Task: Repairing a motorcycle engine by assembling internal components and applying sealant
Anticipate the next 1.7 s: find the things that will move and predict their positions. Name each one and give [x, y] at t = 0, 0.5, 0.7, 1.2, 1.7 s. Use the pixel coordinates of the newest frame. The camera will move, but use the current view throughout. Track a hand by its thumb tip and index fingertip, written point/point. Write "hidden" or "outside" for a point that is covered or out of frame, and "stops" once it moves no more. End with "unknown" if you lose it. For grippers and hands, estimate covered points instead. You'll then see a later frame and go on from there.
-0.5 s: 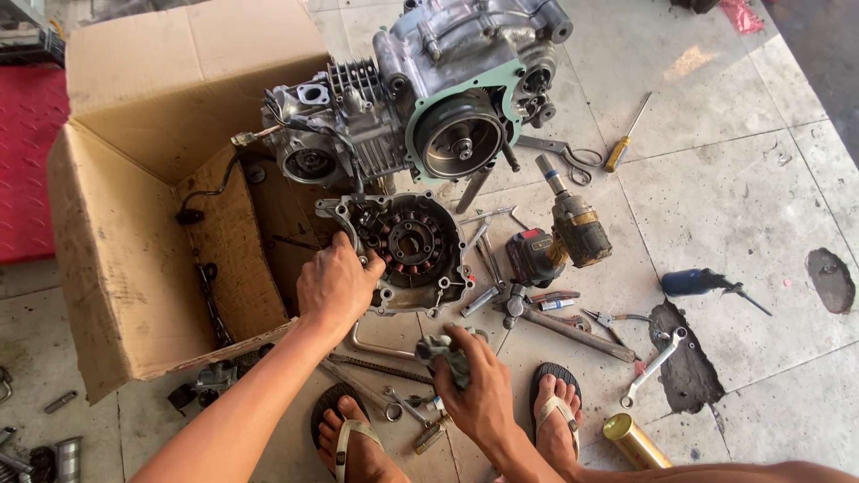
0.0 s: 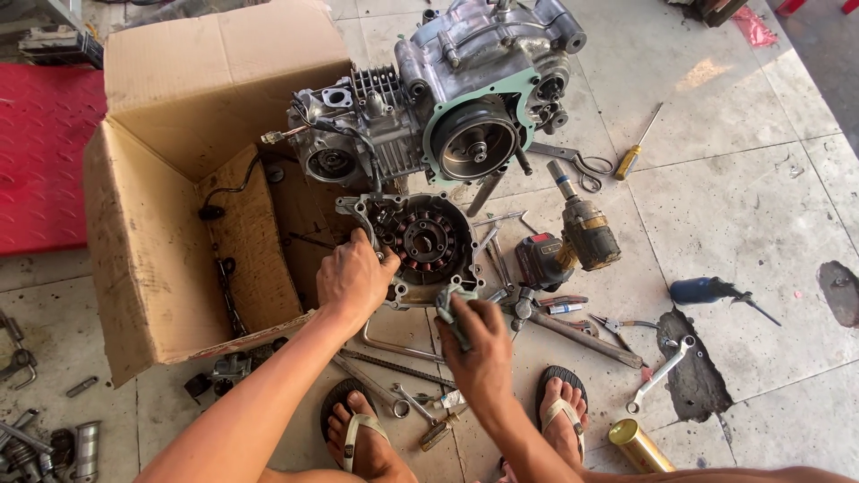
grey-green cloth rag: [454, 309] [458, 355] [456, 359] [450, 348] [452, 349]
right hand: [445, 322]/[456, 294] [434, 371]/[444, 364] [441, 370]/[445, 353] [443, 343]/[445, 308] [446, 348]/[448, 311]

